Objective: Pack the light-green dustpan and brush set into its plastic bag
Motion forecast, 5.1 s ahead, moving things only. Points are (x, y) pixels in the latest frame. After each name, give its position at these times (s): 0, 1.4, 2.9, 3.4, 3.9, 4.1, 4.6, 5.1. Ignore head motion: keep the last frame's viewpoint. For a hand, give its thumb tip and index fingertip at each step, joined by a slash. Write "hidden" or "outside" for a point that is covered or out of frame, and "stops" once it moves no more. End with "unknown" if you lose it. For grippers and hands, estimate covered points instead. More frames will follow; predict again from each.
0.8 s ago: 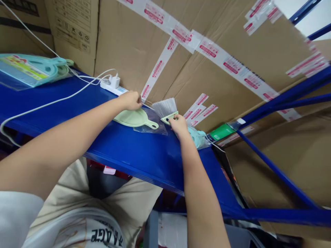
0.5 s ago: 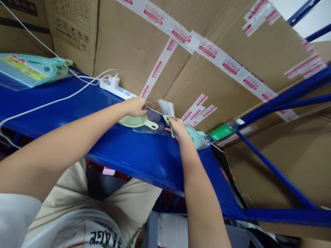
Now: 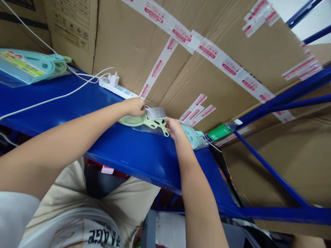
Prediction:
light-green dustpan: (133, 120) (130, 108) (130, 115) (128, 115) (130, 118) stops
light-green hand brush: (159, 119) (155, 119) (137, 109) (131, 112) (135, 116) stops
left hand: (142, 113)/(143, 114) (142, 123)/(151, 119) (133, 88)/(132, 91) (133, 87)/(131, 89) (141, 114)/(143, 115) (141, 117)/(143, 117) stops
right hand: (163, 122)/(163, 121) (164, 126)/(161, 120) (149, 118)/(145, 114) (148, 121)/(144, 121) (147, 124)/(144, 121) (147, 124)/(144, 122) (146, 124)/(143, 122) (146, 124)/(142, 123)

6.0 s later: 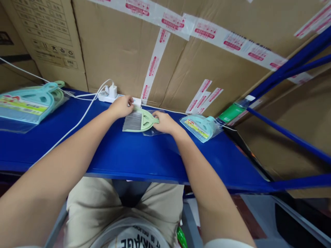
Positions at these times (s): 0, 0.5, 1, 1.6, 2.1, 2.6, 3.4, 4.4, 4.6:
light-green dustpan: (140, 121) (145, 110) (124, 105) (134, 108) (144, 103) (144, 104) (148, 108) (165, 124) (165, 123)
light-green hand brush: (142, 121) (149, 111) (128, 108) (137, 111) (147, 105) (147, 105) (151, 109) (167, 123) (167, 124)
clear plastic bag: (154, 127) (154, 127) (157, 121) (157, 119) (160, 108) (159, 106) (157, 110) (168, 123) (169, 124)
left hand: (132, 108)/(134, 104) (143, 101)/(140, 100) (123, 100)/(120, 97) (130, 101)/(129, 98) (135, 93)/(137, 91) (136, 92)/(137, 92) (135, 92)/(134, 95) (136, 116)/(130, 108) (138, 116)/(132, 107)
right hand: (154, 123)/(149, 117) (158, 115)/(154, 105) (167, 115)/(168, 113) (167, 118)/(164, 114) (167, 111)/(166, 100) (167, 106)/(166, 97) (164, 107)/(166, 100) (175, 118)/(174, 116) (174, 120)/(173, 117)

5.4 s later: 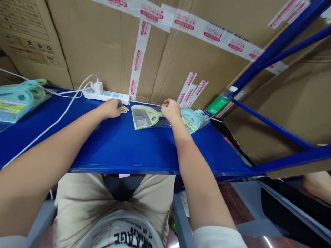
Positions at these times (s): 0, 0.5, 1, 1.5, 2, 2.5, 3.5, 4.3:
yellow printed label card: (122, 110) (118, 113) (121, 114) (120, 115) (119, 115) (127, 113) (134, 109) (135, 107)
left hand: (119, 116)/(122, 106) (124, 116)/(123, 108) (124, 118)/(126, 110) (124, 119)/(127, 110) (125, 117)/(127, 110) (136, 112)/(136, 109) (132, 115)/(134, 110) (126, 113)/(127, 114)
right hand: (162, 106)/(159, 104) (160, 106)/(157, 105) (159, 107)/(156, 105) (158, 107)/(155, 106) (154, 105)/(152, 105) (133, 109)/(137, 111) (133, 111)/(132, 108) (141, 107)/(140, 105)

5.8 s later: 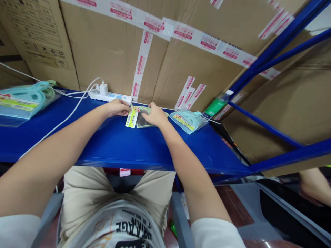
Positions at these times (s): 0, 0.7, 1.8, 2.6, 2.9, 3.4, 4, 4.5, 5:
yellow printed label card: (132, 117) (136, 116) (137, 110) (139, 115) (137, 108) (140, 114) (143, 117) (145, 117) (146, 116)
left hand: (132, 112)/(131, 107) (135, 112)/(133, 106) (134, 108)/(132, 101) (137, 114)/(135, 104) (136, 107)/(130, 98) (139, 112)/(135, 104) (141, 113)/(140, 108) stops
right hand: (143, 115)/(146, 108) (145, 115)/(145, 110) (146, 113)/(146, 110) (146, 113)/(145, 109) (146, 113)/(145, 109) (146, 112)/(145, 108) (144, 111)/(145, 108) (144, 112)/(145, 109) (149, 108)/(149, 107)

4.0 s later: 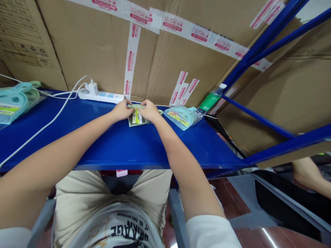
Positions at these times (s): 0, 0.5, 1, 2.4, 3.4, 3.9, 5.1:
light-green dustpan: (140, 116) (139, 115) (141, 116) (150, 116) (179, 118) (184, 115) (184, 115)
light-green hand brush: (141, 116) (141, 115) (142, 116) (153, 116) (181, 117) (186, 115) (186, 115)
clear plastic bag: (143, 117) (142, 117) (144, 117) (154, 117) (180, 118) (187, 116) (187, 116)
yellow printed label card: (137, 116) (138, 116) (139, 115) (149, 116) (177, 119) hidden hidden
left hand: (134, 112)/(133, 107) (135, 112)/(133, 107) (133, 113)/(134, 106) (134, 114)/(136, 109) (134, 117)/(136, 115) stops
right hand: (137, 110)/(138, 106) (137, 110)/(138, 107) (142, 107)/(142, 105) (168, 111)/(165, 110) (193, 108)/(190, 107) (160, 108)/(158, 111) (161, 112)/(160, 115)

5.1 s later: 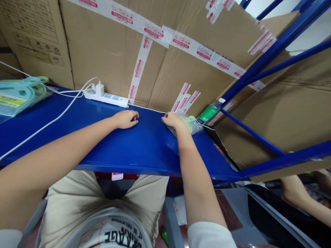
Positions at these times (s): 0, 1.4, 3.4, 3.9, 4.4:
bagged light-blue dustpan set: (14, 98) (14, 98) (14, 98) (25, 90) (37, 82)
left hand: (136, 122)/(138, 120) (136, 123)/(138, 121) (79, 69)/(78, 66) unknown

